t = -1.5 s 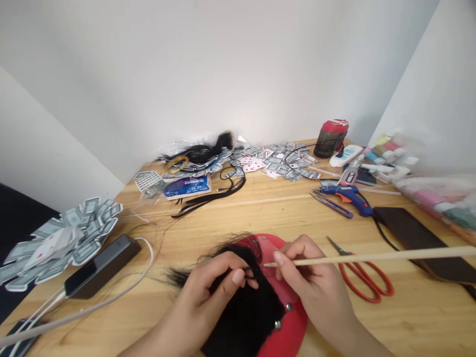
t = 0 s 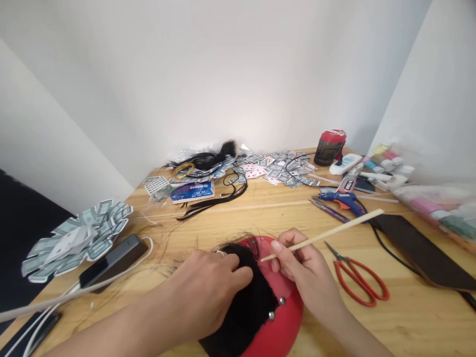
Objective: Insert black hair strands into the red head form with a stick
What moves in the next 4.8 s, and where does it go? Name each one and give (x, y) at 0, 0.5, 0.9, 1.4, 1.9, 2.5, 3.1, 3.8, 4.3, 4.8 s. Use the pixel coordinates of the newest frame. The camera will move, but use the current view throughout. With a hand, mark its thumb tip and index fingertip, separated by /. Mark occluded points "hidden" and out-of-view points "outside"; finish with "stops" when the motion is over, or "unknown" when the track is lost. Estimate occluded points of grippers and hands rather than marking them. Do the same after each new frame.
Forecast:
long wooden stick: (321, 236) (319, 236) (345, 254) (332, 244) (341, 252) (328, 239) (329, 237) (389, 234) (356, 280) (345, 291)
small bunch of black hair strands: (249, 267) (243, 270) (238, 259) (234, 250) (232, 245) (235, 249) (237, 253) (171, 208) hidden hidden
left hand: (224, 279)/(232, 295) (240, 264)/(251, 279) (237, 253)/(244, 272) (233, 242)/(233, 262) (229, 239)/(226, 257) (234, 242)/(231, 260) (236, 247)/(233, 266) (170, 210)/(172, 218) (245, 292)/(251, 296) (247, 292)/(250, 298)
right hand: (273, 239)/(278, 257) (272, 238)/(278, 254) (276, 250)/(277, 266) (278, 244)/(282, 263) (272, 247)/(274, 265) (272, 242)/(280, 267) (274, 238)/(282, 265) (327, 205)/(338, 217) (280, 254)/(286, 266) (272, 260)/(279, 274)

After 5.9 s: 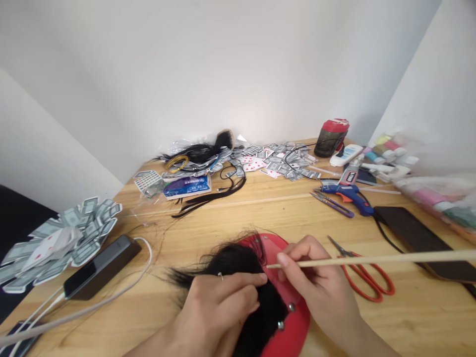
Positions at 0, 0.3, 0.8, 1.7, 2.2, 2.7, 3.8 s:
long wooden stick: (376, 260) (350, 243) (341, 238) (329, 234) (332, 235) (370, 253) (378, 283)
small bunch of black hair strands: hidden (254, 271) (264, 263) (250, 268) (242, 272) (241, 264) (238, 260)
left hand: (250, 299)/(264, 302) (253, 268)/(251, 294) (252, 260)/(249, 278) (224, 280)/(230, 302) (240, 270)/(256, 282) (239, 259)/(252, 275) (238, 252)/(241, 273)
right hand: (281, 252)/(288, 273) (280, 245)/(287, 269) (281, 242)/(289, 261) (281, 238)/(286, 255) (284, 239)/(284, 257) (286, 252)/(285, 270) (286, 260)/(287, 280)

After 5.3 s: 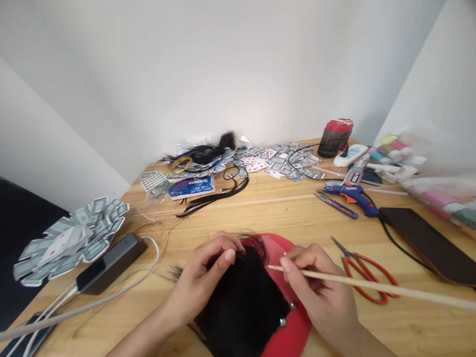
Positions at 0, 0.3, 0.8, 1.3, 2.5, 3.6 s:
long wooden stick: (376, 287) (336, 285) (366, 258) (380, 272) (365, 305) (378, 265)
small bunch of black hair strands: (239, 254) (233, 253) (224, 250) (236, 257) (255, 261) hidden
left hand: (234, 249)/(234, 266) (226, 272)/(227, 296) (224, 245)/(223, 270) (229, 256)/(237, 270) (252, 259)/(255, 269) (250, 267)/(253, 290)
right hand: (285, 259)/(294, 280) (281, 266)/(288, 278) (283, 251)/(292, 273) (283, 259)/(293, 277) (277, 273)/(286, 284) (308, 233)/(305, 230)

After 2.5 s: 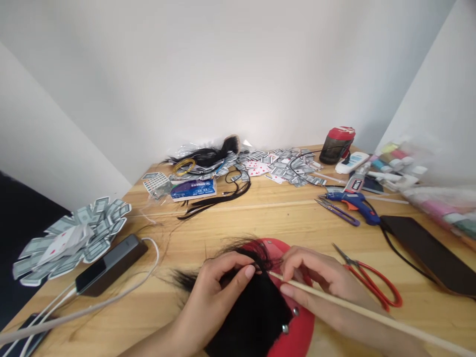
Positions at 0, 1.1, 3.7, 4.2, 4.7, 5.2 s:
long wooden stick: (368, 313) (381, 273) (329, 311) (338, 315) (314, 315) (318, 312)
left hand: (255, 264)/(258, 274) (253, 272)/(256, 295) (259, 310)/(268, 314) unknown
right hand: (280, 279)/(289, 290) (311, 239)/(308, 236) (290, 283)/(295, 294) (285, 280)/(290, 290) (286, 283)/(288, 300) (284, 276)/(291, 294)

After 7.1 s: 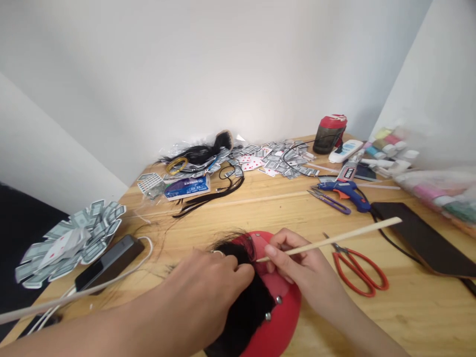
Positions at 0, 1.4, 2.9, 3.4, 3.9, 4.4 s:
long wooden stick: (329, 241) (330, 255) (340, 267) (345, 275) (334, 243) (326, 234)
small bunch of black hair strands: hidden (223, 265) (218, 250) (214, 251) (217, 254) (219, 257)
left hand: (217, 287)/(235, 293) (225, 258)/(231, 275) (212, 239)/(210, 254) (209, 240)/(209, 253) (213, 243)/(216, 254) (216, 245)/(218, 257)
right hand: (263, 244)/(270, 260) (266, 248)/(272, 268) (270, 253)/(272, 274) (265, 260)/(268, 275) (265, 245)/(273, 272) (265, 241)/(275, 270)

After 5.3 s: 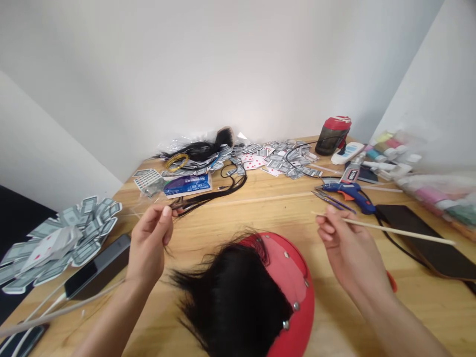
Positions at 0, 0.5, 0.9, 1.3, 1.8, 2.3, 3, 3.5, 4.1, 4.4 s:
long wooden stick: (385, 229) (382, 270) (371, 297) (344, 296) (346, 301) (353, 304) (369, 298) (377, 251) (362, 244) (353, 237)
small bunch of black hair strands: (168, 218) (283, 330) (300, 311) (296, 306) (297, 303) (299, 304) (295, 290) (278, 268) (274, 266) (279, 261)
left hand: (173, 207)/(175, 212) (243, 328)/(274, 317) (252, 316)/(259, 314) (250, 315)/(256, 313) (253, 301)/(270, 315) (254, 301)/(272, 315) (261, 295)/(268, 308) (251, 267)/(251, 290) (254, 262)/(254, 279) (251, 280)/(259, 288)
right hand: (322, 206)/(333, 220) (295, 252)/(301, 257) (286, 270)/(292, 282) (283, 271)/(290, 281) (285, 273)/(291, 285) (284, 274)/(292, 286) (282, 270)/(289, 280) (282, 257)/(290, 270) (280, 254)/(289, 266) (280, 250)/(290, 262)

